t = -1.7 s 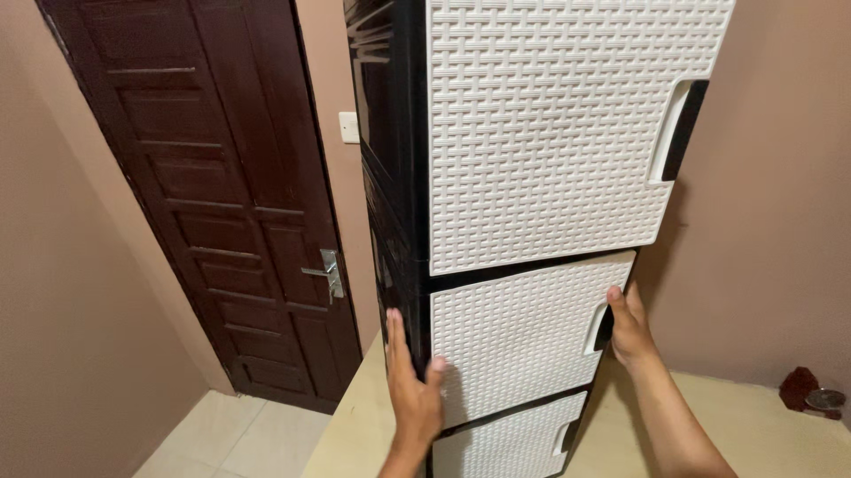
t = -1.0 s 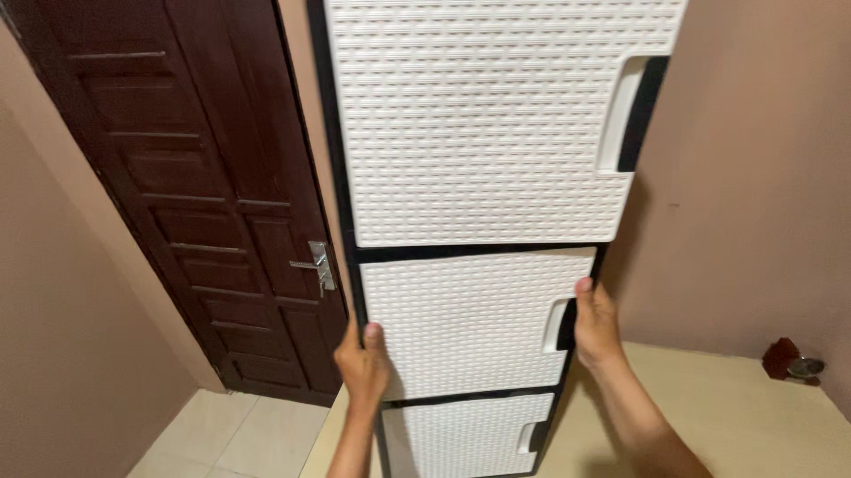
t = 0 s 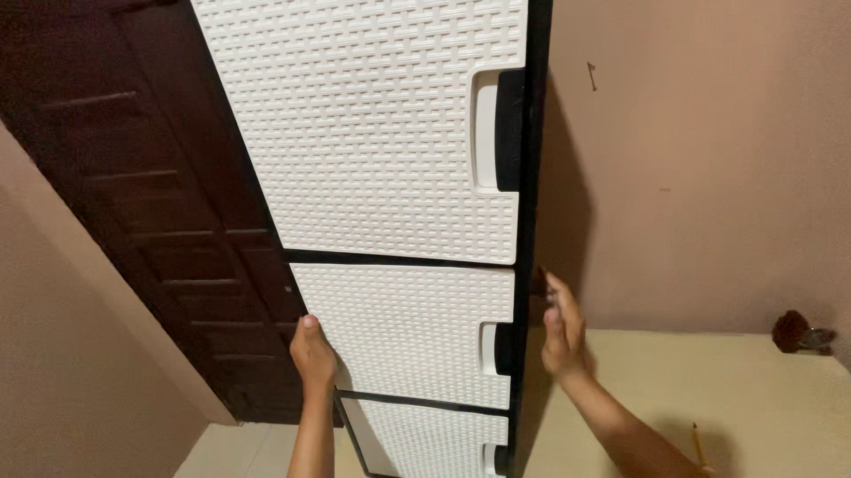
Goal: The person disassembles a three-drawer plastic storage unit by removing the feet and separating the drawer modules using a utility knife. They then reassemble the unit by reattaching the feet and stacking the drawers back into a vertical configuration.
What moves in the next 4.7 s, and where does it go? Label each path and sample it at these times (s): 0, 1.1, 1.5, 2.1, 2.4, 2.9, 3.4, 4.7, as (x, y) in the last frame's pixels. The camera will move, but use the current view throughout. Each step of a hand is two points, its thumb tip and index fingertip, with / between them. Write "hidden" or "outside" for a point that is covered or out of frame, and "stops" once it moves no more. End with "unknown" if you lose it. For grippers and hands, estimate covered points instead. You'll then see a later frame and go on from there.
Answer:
black and white plastic storage cabinet: (406, 252) (392, 247) (424, 249) (471, 201) (470, 206) (465, 230) (472, 254) (458, 319)
white woven-pattern cabinet door: (379, 126) (352, 146) (340, 150) (330, 129) (324, 136) (305, 149) (298, 146) (310, 183)
left hand: (307, 317)/(327, 327) (361, 373)/(305, 385) (359, 357)/(318, 353) (356, 306)/(344, 285) (352, 298)/(344, 277) (353, 336)/(333, 301) (409, 377)/(352, 341) (395, 388)/(346, 346)
right hand: (553, 308)/(546, 271) (516, 212)/(507, 213) (543, 215)/(529, 216) (603, 247)/(601, 248) (601, 270)/(608, 271) (589, 283)/(602, 280) (585, 301)/(602, 284) outside

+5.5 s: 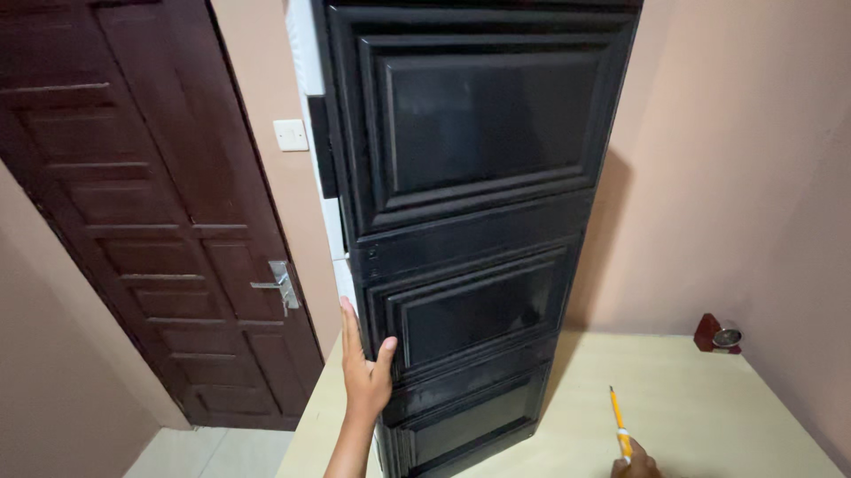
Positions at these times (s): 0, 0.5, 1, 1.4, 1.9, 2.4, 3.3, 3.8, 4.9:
black and white plastic storage cabinet: (459, 252) (456, 257) (437, 272) (454, 233) (456, 205) (402, 196) (375, 195) (377, 207) (377, 207)
yellow screwdriver: (622, 436) (579, 340) (496, 136) (471, 34) (466, 2) outside outside outside outside
white woven-pattern cabinet door: (316, 126) (324, 124) (332, 57) (345, 152) (351, 170) (291, 53) (278, 34) (332, 123) (229, 90)
left hand: (392, 337)/(344, 302) (392, 306)/(330, 269) (395, 100)/(302, 14) outside outside outside outside outside outside
right hand: (611, 432)/(626, 425) (587, 372)/(596, 345) (512, 178)/(512, 129) (495, 83)/(488, 27) (496, 46)/outside (509, 26)/outside outside outside outside

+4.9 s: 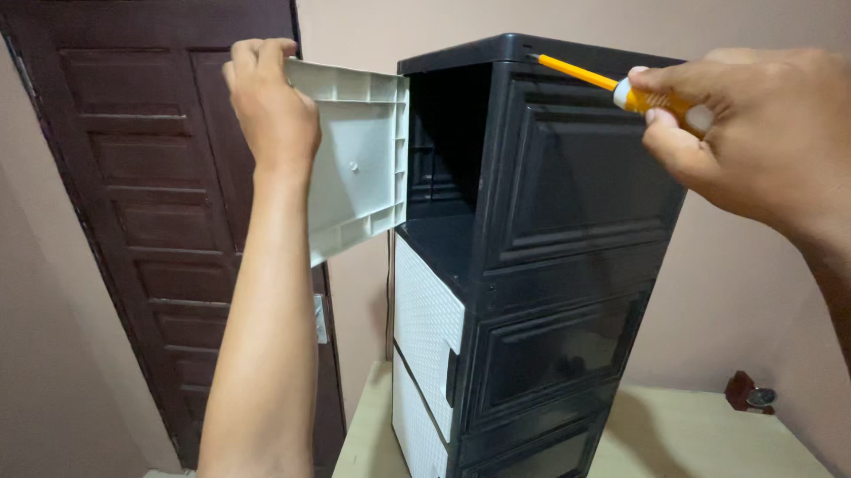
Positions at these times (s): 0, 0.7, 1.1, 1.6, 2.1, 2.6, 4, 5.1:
black and white plastic storage cabinet: (519, 279) (539, 295) (543, 295) (548, 291) (558, 294) (561, 284) (580, 264) (558, 265)
yellow screwdriver: (621, 92) (617, 116) (610, 118) (682, 138) (782, 189) (810, 187) (803, 149) (805, 119)
left hand: (285, 81)/(289, 38) (501, 72)/(526, 98) (503, 76)/(528, 95) (504, 65)/(529, 78) (496, 69)/(521, 87) (504, 71)/(481, 107) (703, 98)/(705, 41) (718, 79)/(684, 59)
right hand: (654, 116)/(648, 78) (648, 145)/(640, 112) (638, 151)/(632, 123) (714, 172)/(707, 132) (809, 218)/(810, 191) (830, 212)/(836, 189) (824, 179)/(804, 135) (834, 163)/(808, 125)

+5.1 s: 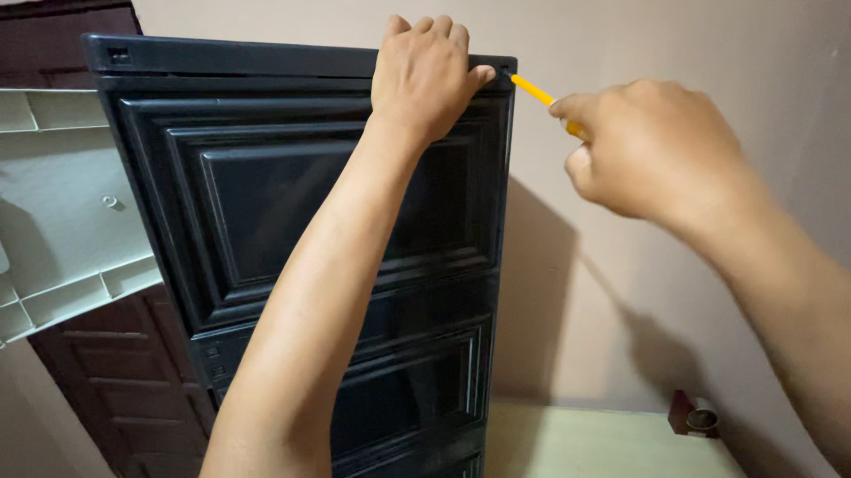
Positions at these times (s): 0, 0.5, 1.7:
black and white plastic storage cabinet: (339, 292) (339, 294) (340, 321)
yellow screwdriver: (555, 106) (554, 107) (543, 163)
left hand: (493, 68)/(454, 52) (490, 78)/(451, 59) (309, 64)/(258, 49)
right hand: (589, 153)/(565, 112) (598, 146)/(562, 109) (563, 197)/(543, 147)

